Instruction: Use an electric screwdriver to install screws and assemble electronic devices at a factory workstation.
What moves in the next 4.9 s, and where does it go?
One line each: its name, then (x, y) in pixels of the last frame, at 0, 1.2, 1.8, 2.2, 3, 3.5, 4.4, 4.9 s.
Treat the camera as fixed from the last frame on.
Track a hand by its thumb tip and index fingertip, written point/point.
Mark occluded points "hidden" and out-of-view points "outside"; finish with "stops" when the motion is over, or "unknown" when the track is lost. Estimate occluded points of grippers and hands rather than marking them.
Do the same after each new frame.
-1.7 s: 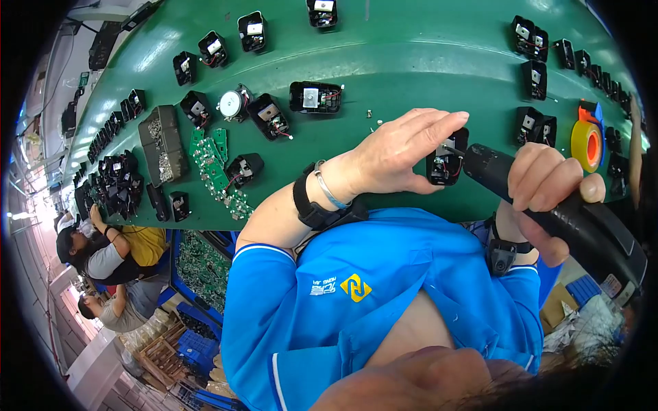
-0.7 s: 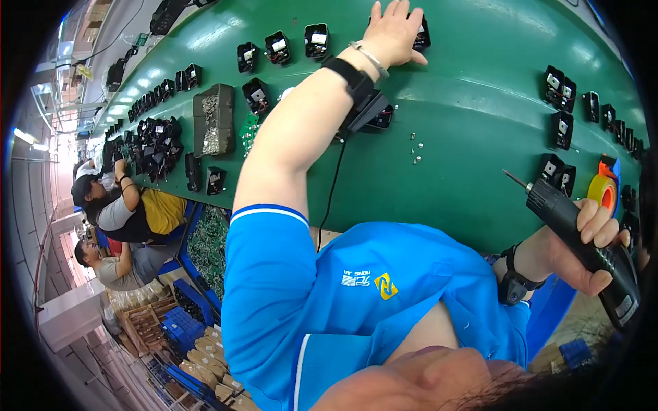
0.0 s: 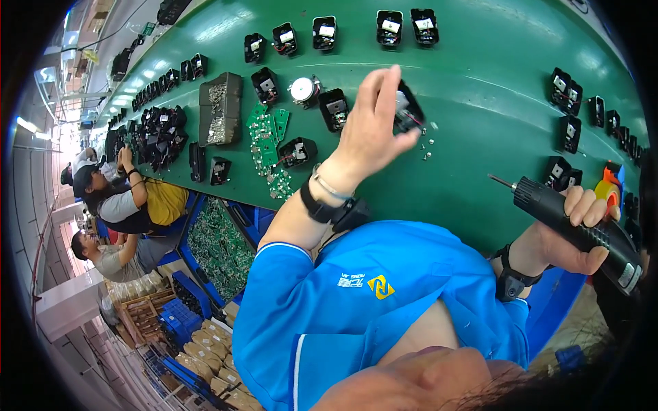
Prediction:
black electric screwdriver: (576, 228) (566, 223) (561, 229) (559, 238) (587, 253) (575, 234) (600, 244) (603, 223)
black speaker housing: (405, 108) (472, 167) (471, 177) (470, 182) (462, 36) (448, 29) stops
small silver screw: hidden hidden hidden hidden hidden hidden (512, 155) (527, 150)
left hand: (413, 132)/(394, 71) (456, 195)/(478, 126) (457, 202)/(483, 144) (456, 207)/(484, 153) (466, 56)/(457, 12) (429, 164)/(431, 153) (507, 150)/(511, 153) (523, 140)/(528, 151)
right hand: (600, 266)/(615, 208) (581, 272)/(607, 201) (568, 288)/(608, 217) (552, 304)/(606, 230) (603, 299)/(624, 253) (594, 271)/(609, 224) (614, 289)/(636, 242) (617, 270)/(635, 220)

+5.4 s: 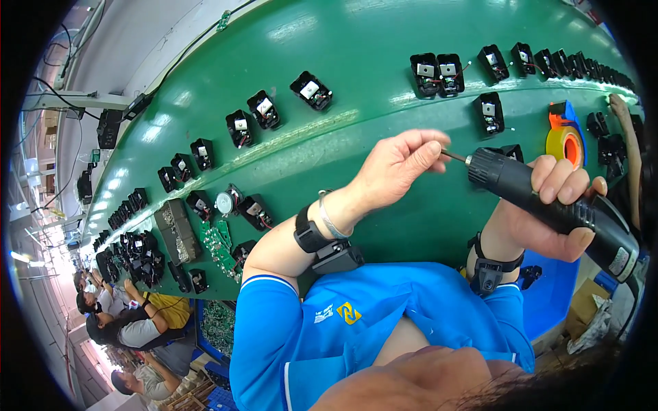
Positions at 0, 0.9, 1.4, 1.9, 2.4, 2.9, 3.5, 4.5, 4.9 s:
black electric screwdriver: (550, 203) (492, 77) (475, 64) (463, 61) (456, 62) (435, 57) (389, 46) (386, 57) (474, 122)
black speaker housing: (425, 74) (392, 86) (388, 86) (384, 87) (380, 88) (374, 90) (360, 95) (355, 100) (327, 93)
small silver screw: (443, 151) (393, 80) (382, 80) hidden hidden hidden hidden hidden hidden
left hand: (430, 147)/(433, 134) (399, 111)/(386, 64) (396, 111)/(383, 68) (391, 112)/(380, 69) (388, 113)/(377, 71) (383, 114)/(374, 71) (373, 116)/(362, 72) (368, 120)/(356, 77) (355, 106)/(323, 70)
right hand: (584, 251)/(597, 178) (515, 69)/(508, 44) (484, 51)/(479, 31) (471, 48)/(467, 28) (460, 52)/(459, 29) (430, 54)/(431, 23) (368, 61)/(368, 19) (356, 61)/(368, 27) (504, 113)/(499, 74)

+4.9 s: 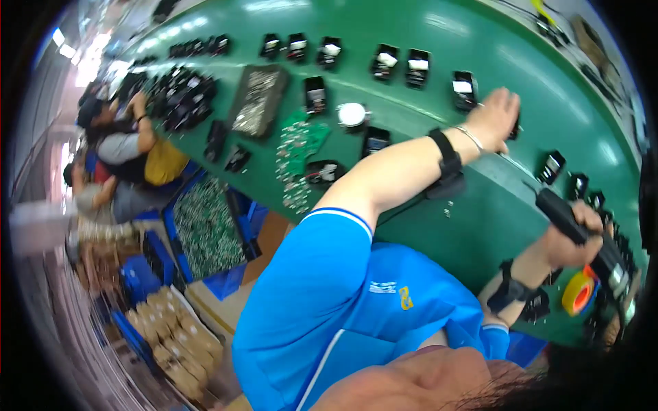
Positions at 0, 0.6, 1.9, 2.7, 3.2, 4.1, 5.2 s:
black electric screwdriver: (581, 236) (570, 255) (539, 337) (521, 353) (519, 353) (557, 311) (581, 254)
handful of small silver screws: hidden (257, 106) (430, 142) (493, 211) stops
left hand: (511, 147)/(519, 106) (261, 115)/(260, 90) (437, 150)/(438, 139) (508, 205)/(505, 193) (316, 238)/(319, 240) (330, 245)/(328, 241) (472, 197)/(477, 192)
right hand: (599, 248)/(608, 227) (588, 266)/(599, 239) (550, 353)/(550, 327) (534, 366)/(533, 348) (529, 374)/(545, 348) (562, 317)/(586, 297) (591, 254)/(603, 233)

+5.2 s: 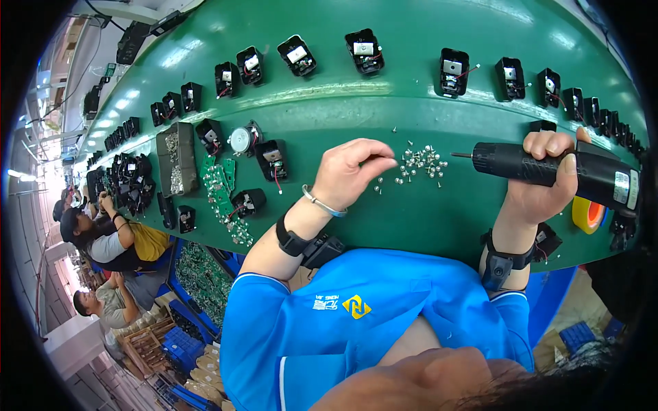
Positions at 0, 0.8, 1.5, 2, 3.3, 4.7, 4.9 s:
black electric screwdriver: (555, 170) (561, 150) (574, 151) (551, 77) (530, 64) (576, 187) (587, 201)
black speaker housing: (453, 72) (453, 72) (453, 72) (445, 70) (438, 66) (415, 66) (415, 66)
small silver screw: (397, 162) (452, 136) (461, 113) (450, 57) hidden hidden hidden
left hand: (388, 162)/(389, 153) (448, 140)/(450, 133) (453, 121)/(450, 93) (449, 98)/(442, 45) (445, 95)/(442, 48) (408, 132)/(410, 128) (453, 136)/(456, 131)
right hand: (570, 164)/(578, 125) (604, 171)/(602, 119) (607, 170)/(612, 110) (567, 70)/(573, 45) (526, 50)/(537, 26) (597, 193)/(609, 148) (622, 228)/(634, 174)

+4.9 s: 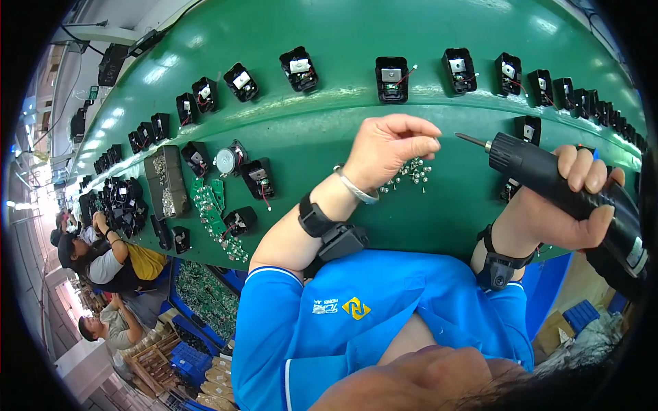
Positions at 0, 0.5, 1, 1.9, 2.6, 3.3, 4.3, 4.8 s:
black electric screwdriver: (568, 197) (568, 191) (570, 196) (561, 106) (534, 74) (525, 70) (560, 204) (576, 226)
black speaker housing: (460, 71) (460, 71) (460, 71) (450, 67) (442, 66) (438, 64) (428, 62) (428, 62)
small silver screw: (438, 139) (453, 145) (456, 147) (460, 67) (443, 61) hidden hidden hidden
left hand: (429, 140)/(432, 135) (444, 142)/(448, 138) (451, 143)/(453, 147) (448, 95)/(439, 41) (443, 95)/(438, 48) (438, 96)/(436, 48) (428, 192)/(427, 185) (453, 163)/(457, 150)
right hand: (606, 224)/(619, 168) (608, 225)/(618, 166) (605, 238)/(620, 174) (577, 95)/(589, 79) (537, 54)/(551, 43) (517, 48)/(535, 35) (580, 209)/(600, 171) (605, 261)/(625, 213)

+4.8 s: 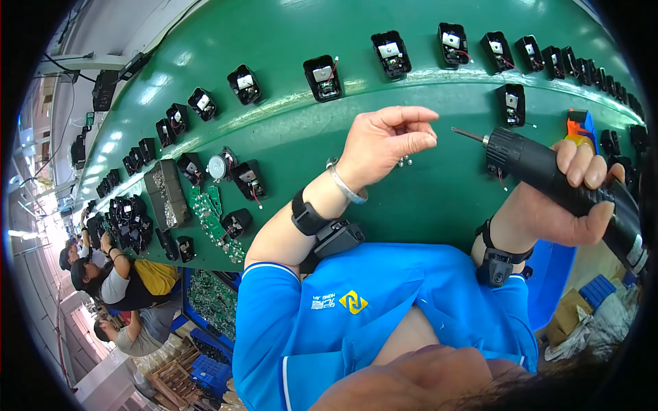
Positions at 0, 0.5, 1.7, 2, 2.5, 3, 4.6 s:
black electric screwdriver: (565, 188) (567, 183) (579, 143) (584, 128) (551, 58) (536, 50) (502, 37)
small silver screw: (435, 137) (446, 132) (464, 115) (465, 74) (443, 34) hidden hidden
left hand: (427, 142)/(431, 128) (437, 128)/(441, 124) (462, 107)/(456, 124) (438, 66)/(434, 47) (442, 74)/(437, 25) (444, 74)/(425, 35) unknown

